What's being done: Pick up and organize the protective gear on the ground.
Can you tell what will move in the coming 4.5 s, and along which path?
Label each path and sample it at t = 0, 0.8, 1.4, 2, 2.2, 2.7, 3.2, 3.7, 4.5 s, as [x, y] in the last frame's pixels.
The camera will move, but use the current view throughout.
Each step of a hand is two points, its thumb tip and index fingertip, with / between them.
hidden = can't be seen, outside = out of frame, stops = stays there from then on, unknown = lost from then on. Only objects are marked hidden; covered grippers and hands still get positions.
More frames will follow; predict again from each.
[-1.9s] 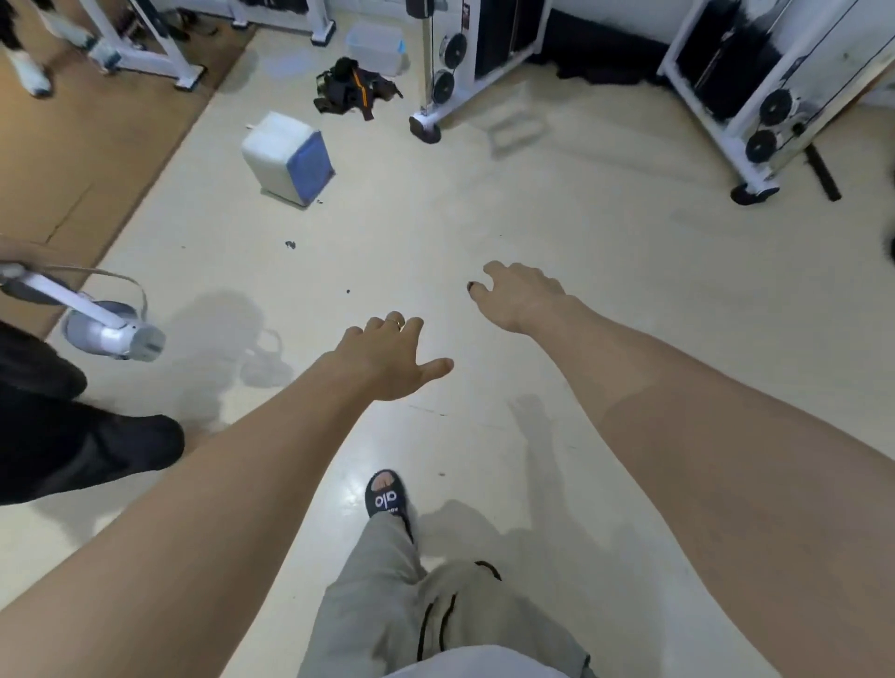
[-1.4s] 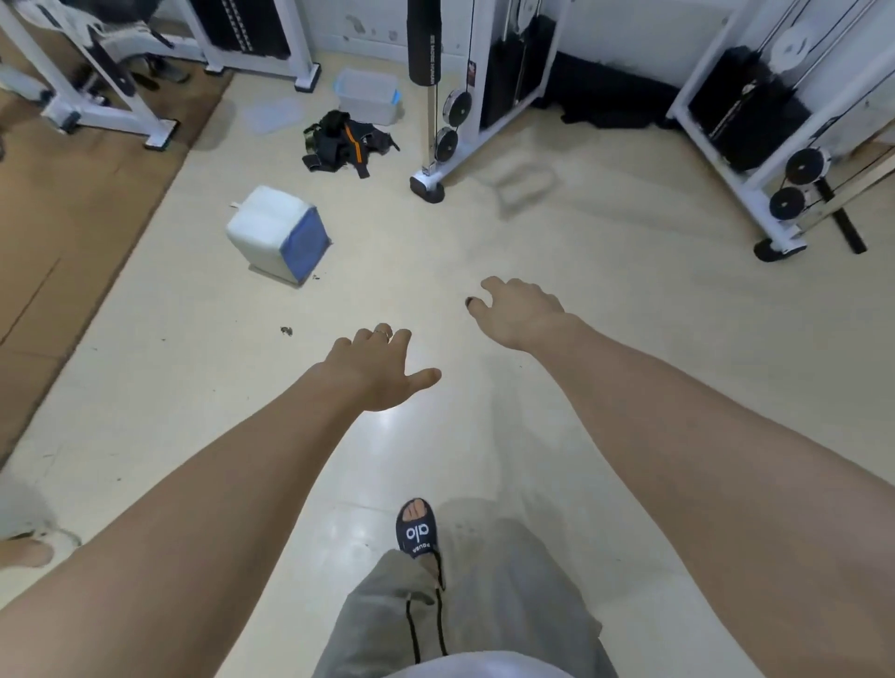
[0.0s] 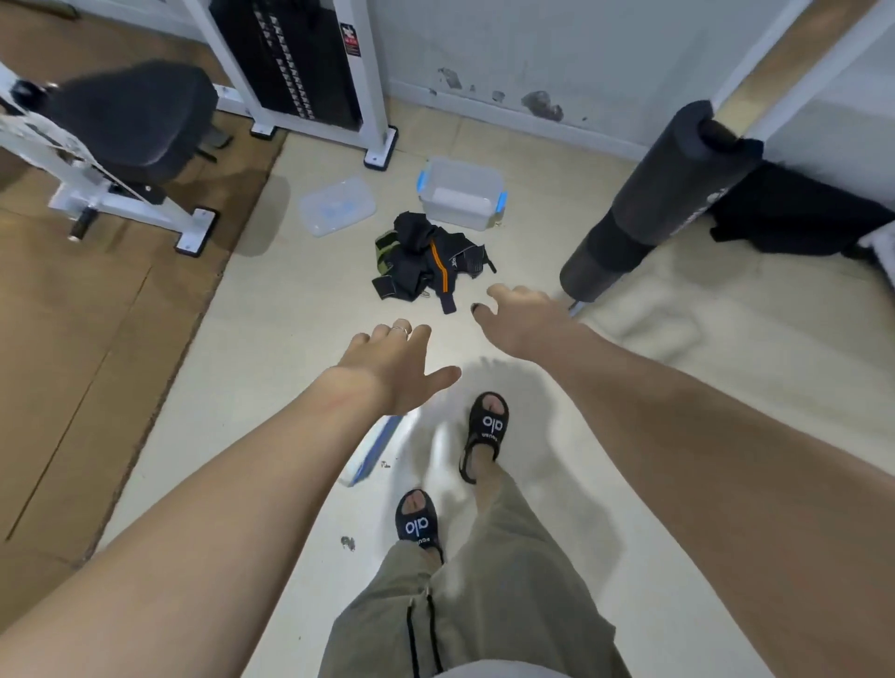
black wrist wrap with yellow logo: hidden hidden hidden [420, 233] [421, 229] [412, 206] [401, 205] stops
left hand: [454, 366]/[420, 341] [444, 195]/[423, 195] [403, 195]/[400, 191] [411, 242]/[413, 227] [410, 236]/[412, 222] [412, 219]/[410, 197] [397, 204]/[398, 198] [384, 208]/[397, 212] [397, 187]/[398, 193]
right hand: [482, 300]/[496, 295] [461, 167]/[470, 178] [431, 195]/[441, 199] [423, 236]/[431, 238] [427, 233]/[427, 234] [419, 209]/[417, 208] [410, 202]/[410, 203] [429, 189]/[431, 190] [408, 176]/[413, 171]

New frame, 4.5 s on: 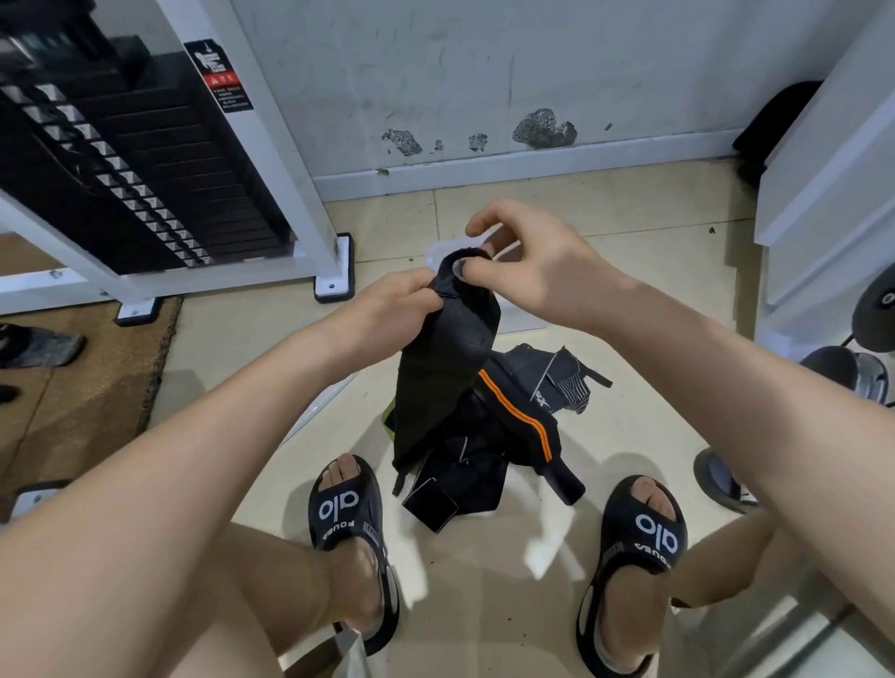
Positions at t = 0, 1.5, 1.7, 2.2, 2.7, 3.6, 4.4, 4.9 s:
black wrist wrap with yellow logo: [445, 350] [408, 288] [418, 313] [456, 312] [455, 296] [391, 347] [382, 393] [398, 367]
black wrap with orange stripes: [517, 415] [517, 415] [517, 415] [517, 415] [517, 415] [517, 415] [517, 415] [497, 394]
left hand: [433, 303]/[442, 315] [412, 203]/[418, 244] [447, 203]/[452, 290] [485, 266]/[506, 295] [438, 258]/[445, 235] [392, 294]/[383, 266] [388, 338]/[381, 335] [387, 336]/[371, 328]
right hand: [461, 260]/[467, 243] [470, 205]/[447, 226] [464, 217]/[442, 182] [474, 241]/[474, 211] [471, 254]/[473, 226] [428, 298]/[432, 273] [499, 399]/[503, 390] [470, 436]/[486, 412]

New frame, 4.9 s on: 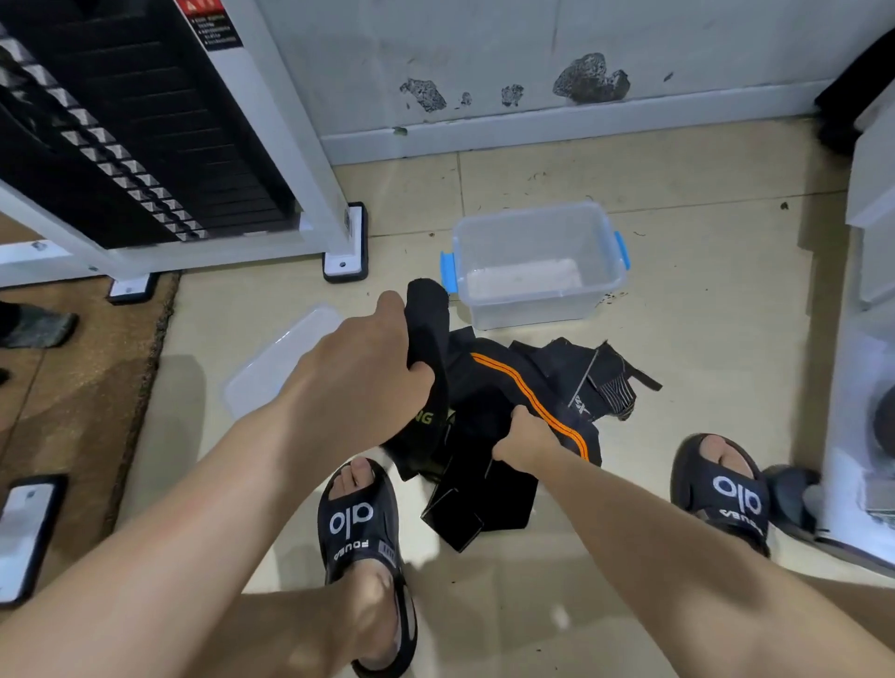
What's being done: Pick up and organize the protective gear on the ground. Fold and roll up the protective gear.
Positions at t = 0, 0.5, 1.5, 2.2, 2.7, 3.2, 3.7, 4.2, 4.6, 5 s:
black wrist wrap with yellow logo: [427, 398] [441, 408] [501, 352] [504, 401] [493, 435] [466, 478] [480, 456] [481, 466] [521, 470] [526, 465]
plain black wrist wrap: [545, 363] [545, 363] [574, 335] [649, 398] [683, 407] [685, 400] [693, 547] [743, 534] [790, 492] [773, 473]
black wrap with orange stripes: [531, 400] [523, 398] [569, 455] stops
left hand: [412, 355]/[393, 348] [434, 347]/[416, 332] [484, 306]/[470, 289] [505, 323]/[497, 303] [480, 345]/[522, 303] [567, 369]/[563, 372] [541, 349]/[548, 348] [540, 369]/[542, 355] [593, 343]/[609, 435] [568, 340]/[583, 403]
right hand: [500, 450]/[518, 420] [507, 461]/[514, 429] [531, 385]/[513, 352] [577, 361]/[590, 370] [663, 282]/[644, 303] [685, 225]/[690, 293] [629, 312]/[599, 370] [652, 291]/[651, 292] [740, 259]/[725, 258] [737, 272]/[748, 237]

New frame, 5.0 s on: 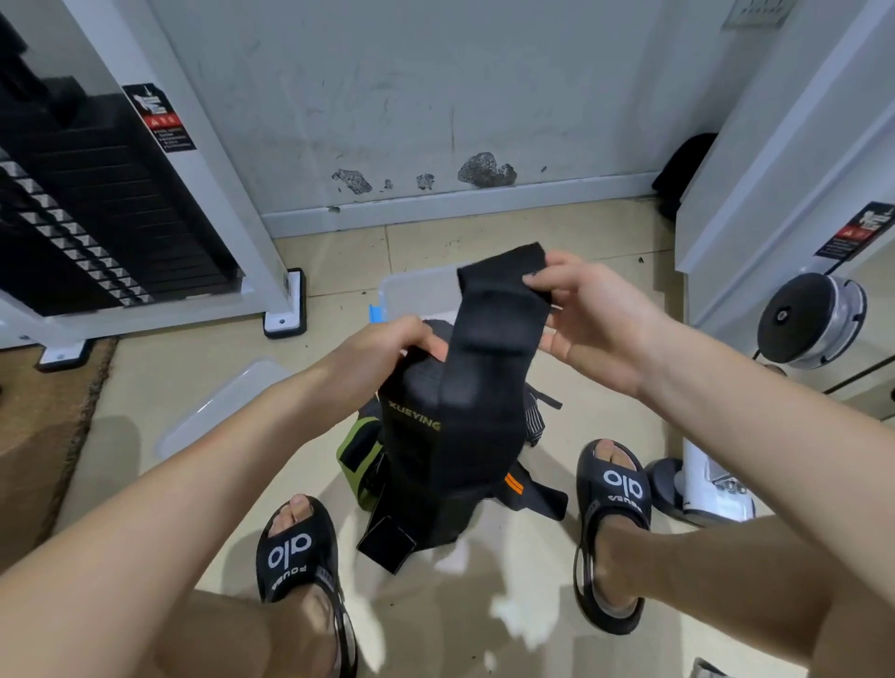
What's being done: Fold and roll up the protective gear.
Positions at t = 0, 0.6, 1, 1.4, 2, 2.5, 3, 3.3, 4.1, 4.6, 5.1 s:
black wrist wrap with yellow logo: [411, 426] [403, 403] [401, 415] [415, 419] [435, 459] [405, 439] [399, 457] [415, 453] [410, 431] [403, 436] [410, 442]
plain black wrist wrap: [489, 363] [479, 423] [468, 393] [501, 356] [500, 305] [476, 361] [453, 351] [501, 359] [561, 424] [593, 420] [593, 420]
left hand: [434, 338]/[445, 378] [440, 304]/[444, 324] [437, 332]/[448, 335] [443, 308]/[447, 350] [428, 302]/[478, 392] [427, 337]/[418, 325] [464, 374]/[460, 331] [485, 350]/[482, 348] [441, 352]/[438, 337] [428, 392]/[425, 397] [427, 399]/[433, 396]
right hand: [520, 286]/[519, 265] [509, 437]/[460, 389] [499, 475]/[470, 453] [509, 328]/[490, 313] [501, 281]/[467, 273] [534, 312]/[532, 323] [468, 324]/[500, 344] [500, 331]/[539, 317] [567, 419]/[550, 397] [522, 403]/[513, 378] [468, 396]/[472, 394]

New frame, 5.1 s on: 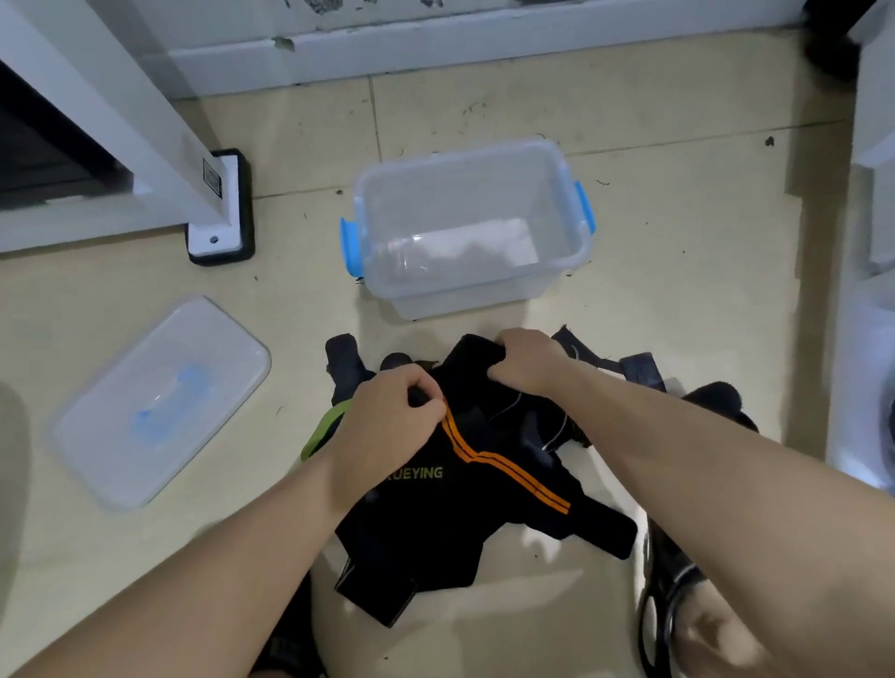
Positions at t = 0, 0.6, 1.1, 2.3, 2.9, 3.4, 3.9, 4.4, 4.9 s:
black wrist wrap with yellow logo: [406, 482] [359, 602] outside hidden outside outside outside outside outside
long black wrist wrap: [473, 366] [585, 583] hidden hidden hidden hidden [230, 480] [289, 434] [314, 396]
green and black wrap: [326, 428] [326, 428] [326, 428] [326, 428] [430, 448] [406, 418] [420, 432] [407, 436] [421, 423]
left hand: [435, 403]/[445, 399] [440, 456]/[413, 463] outside/[390, 401] unknown
right hand: [498, 373]/[503, 368] [569, 346]/[557, 350] unknown

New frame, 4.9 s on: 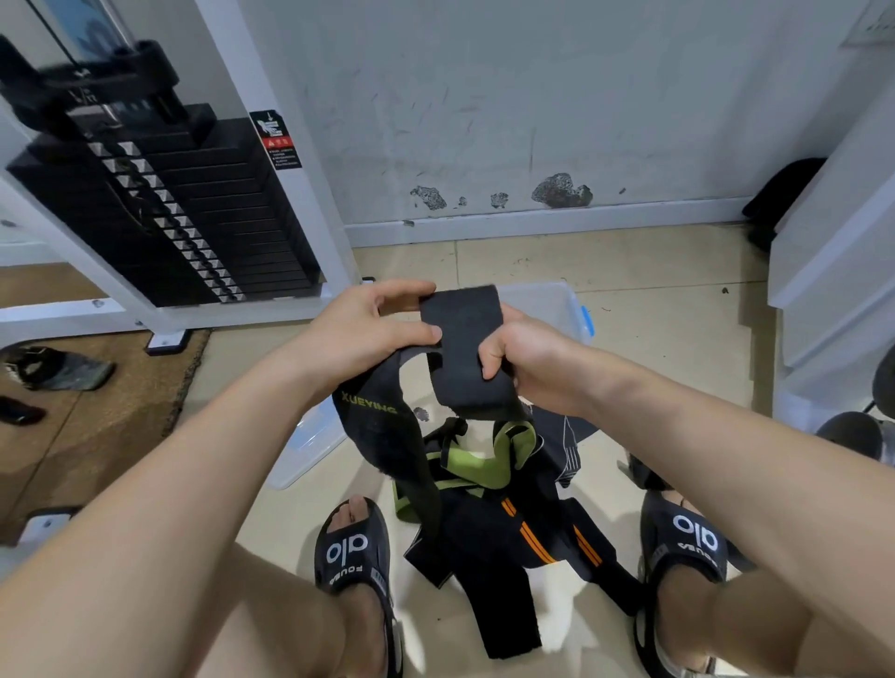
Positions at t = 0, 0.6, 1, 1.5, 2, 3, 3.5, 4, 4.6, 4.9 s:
black wrist wrap with yellow logo: [380, 422] [369, 401] [356, 402] [447, 435] [488, 403] [463, 411] [448, 410] [426, 422] [435, 428] [442, 419]
long black wrist wrap: [468, 347] [431, 347] [397, 319] [386, 380] [376, 444] stops
curled black wrist wrap: hidden hidden hidden [524, 439] [524, 439] [524, 444] [533, 398] [518, 334] [529, 333] [525, 331]
green and black wrap: [473, 459] [429, 475] [449, 454] [490, 434] [501, 417] [487, 419] [480, 418] [467, 448] stops
left hand: [440, 336]/[438, 287] [408, 311]/[407, 285] [390, 321]/[375, 297] [507, 376]/[507, 375] [522, 363]/[525, 364] [505, 367]/[501, 368] [493, 360]/[491, 357] [479, 342]/[497, 315] [481, 322]/[471, 332] [475, 310]/[468, 317]
right hand: [489, 372]/[445, 316] [465, 417]/[466, 400] [416, 381]/[400, 360] [585, 427]/[575, 425] [545, 450]/[551, 457] [534, 491]/[499, 460] [550, 407]/[547, 398] [550, 339]/[567, 313] [543, 283]/[528, 301] [538, 269]/[519, 312]

